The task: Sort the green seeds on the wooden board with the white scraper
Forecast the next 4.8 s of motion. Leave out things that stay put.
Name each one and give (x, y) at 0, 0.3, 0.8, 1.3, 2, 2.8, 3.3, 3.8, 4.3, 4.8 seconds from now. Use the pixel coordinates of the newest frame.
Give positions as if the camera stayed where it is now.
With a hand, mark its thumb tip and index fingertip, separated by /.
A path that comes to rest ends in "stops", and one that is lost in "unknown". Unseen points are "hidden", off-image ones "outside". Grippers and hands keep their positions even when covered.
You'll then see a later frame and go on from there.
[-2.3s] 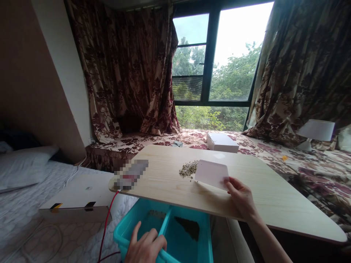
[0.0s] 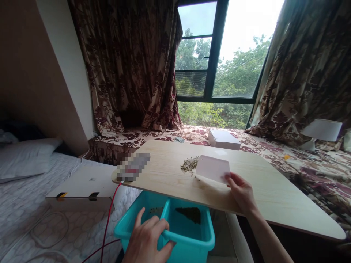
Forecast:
white plastic scraper: (213, 169) (210, 171) (211, 170) (209, 169) (207, 171) (206, 170) (207, 171) (203, 184) (208, 167) (208, 167)
left hand: (166, 237)/(167, 235) (166, 235)/(167, 233) (165, 236)/(166, 233) (163, 237)/(165, 235) (161, 238)/(164, 237) (160, 239)/(163, 238) (160, 239)/(163, 238) stops
right hand: (225, 174)/(223, 171) (223, 176)/(220, 174) (222, 179)/(221, 177) (221, 175)/(217, 174) (220, 176)/(217, 174) (219, 175)/(216, 174) (220, 176)/(216, 175) (217, 189)/(215, 187) (220, 172)/(217, 170) (220, 173)/(216, 171)

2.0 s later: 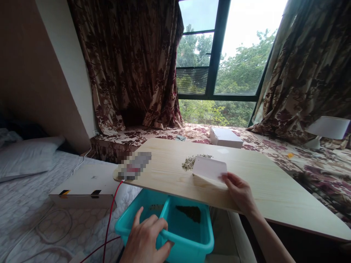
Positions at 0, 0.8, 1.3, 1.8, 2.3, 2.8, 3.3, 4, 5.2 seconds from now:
white plastic scraper: (210, 169) (208, 169) (209, 170) (205, 183) (211, 166) (210, 166) (210, 166) (210, 167) (213, 170)
right hand: (222, 175)/(219, 173) (222, 174)/(218, 173) (222, 175)/(219, 174) (220, 188)/(217, 186) (223, 171)/(220, 169) (223, 172)/(219, 170) (223, 173)/(219, 171) (223, 173)/(219, 172) (227, 177)/(225, 175)

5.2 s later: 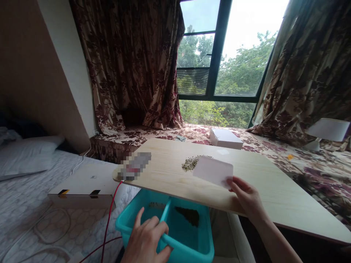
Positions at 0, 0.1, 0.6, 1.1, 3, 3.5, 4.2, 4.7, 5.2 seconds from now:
white plastic scraper: (213, 171) (217, 165) (212, 167) (211, 168) (211, 173) stops
teal two-compartment bin: (166, 223) (173, 226) (188, 230) (191, 218) hidden hidden (198, 224) (200, 218) (200, 219)
left hand: (162, 242)/(167, 239) (169, 244)/(173, 241) (192, 246)/(187, 243) (190, 236)/(187, 235) unknown

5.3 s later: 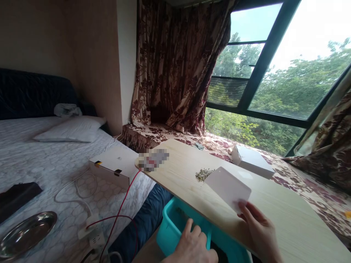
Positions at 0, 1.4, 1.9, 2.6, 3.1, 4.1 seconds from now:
white plastic scraper: (228, 188) (224, 188) (222, 188) (221, 189) (219, 189) (227, 185)
teal two-compartment bin: (203, 236) (197, 237) (198, 235) (200, 232) (200, 233) (196, 233)
left hand: (208, 255)/(204, 256) outside/(199, 248) (201, 254)/(199, 248) (203, 250)/(199, 245) (203, 262)/(202, 246) (197, 262)/(197, 247)
right hand: (238, 203)/(237, 199) (238, 198)/(234, 195) (235, 199)/(232, 196) (234, 201)/(231, 199) (232, 203)/(230, 201) (237, 199)/(236, 196)

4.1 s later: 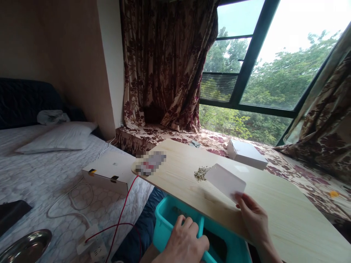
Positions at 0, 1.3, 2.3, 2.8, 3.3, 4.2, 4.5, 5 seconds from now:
white plastic scraper: (225, 182) (233, 181) (234, 182) (235, 181) (221, 180) (222, 184) stops
teal two-compartment bin: (199, 233) (187, 240) (187, 233) (183, 230) (180, 227) (173, 229) stops
left hand: (202, 262)/(200, 246) outside/(190, 259) (184, 255)/(186, 252) unknown
right hand: (236, 195)/(235, 191) (244, 193)/(240, 190) (245, 195)/(242, 191) (246, 195)/(243, 190) (234, 191)/(230, 189) (237, 193)/(233, 193) stops

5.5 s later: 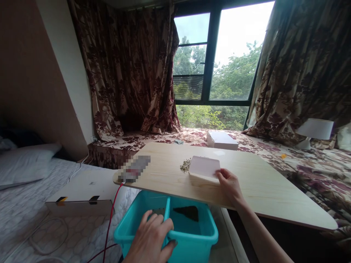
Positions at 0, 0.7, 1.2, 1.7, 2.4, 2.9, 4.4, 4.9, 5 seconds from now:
white plastic scraper: (205, 169) (202, 169) (200, 170) (197, 173) (213, 166) (214, 165) (217, 175) stops
teal two-compartment bin: (167, 221) (165, 221) (165, 220) (165, 221) (180, 227) (198, 234) (179, 226) stops
left hand: (168, 238)/(170, 237) (167, 238)/(170, 236) (167, 237)/(169, 235) (167, 237)/(169, 236) (182, 251)/(182, 244) (195, 255)/(197, 252) (181, 244)/(181, 242) (181, 248)/(181, 240) (180, 249)/(181, 240)
right hand: (217, 172)/(214, 173) (216, 172)/(213, 173) (213, 173)/(211, 175) (212, 177)/(209, 179) (227, 174)/(224, 174) (225, 169)/(221, 168) (231, 181)/(228, 180) stops

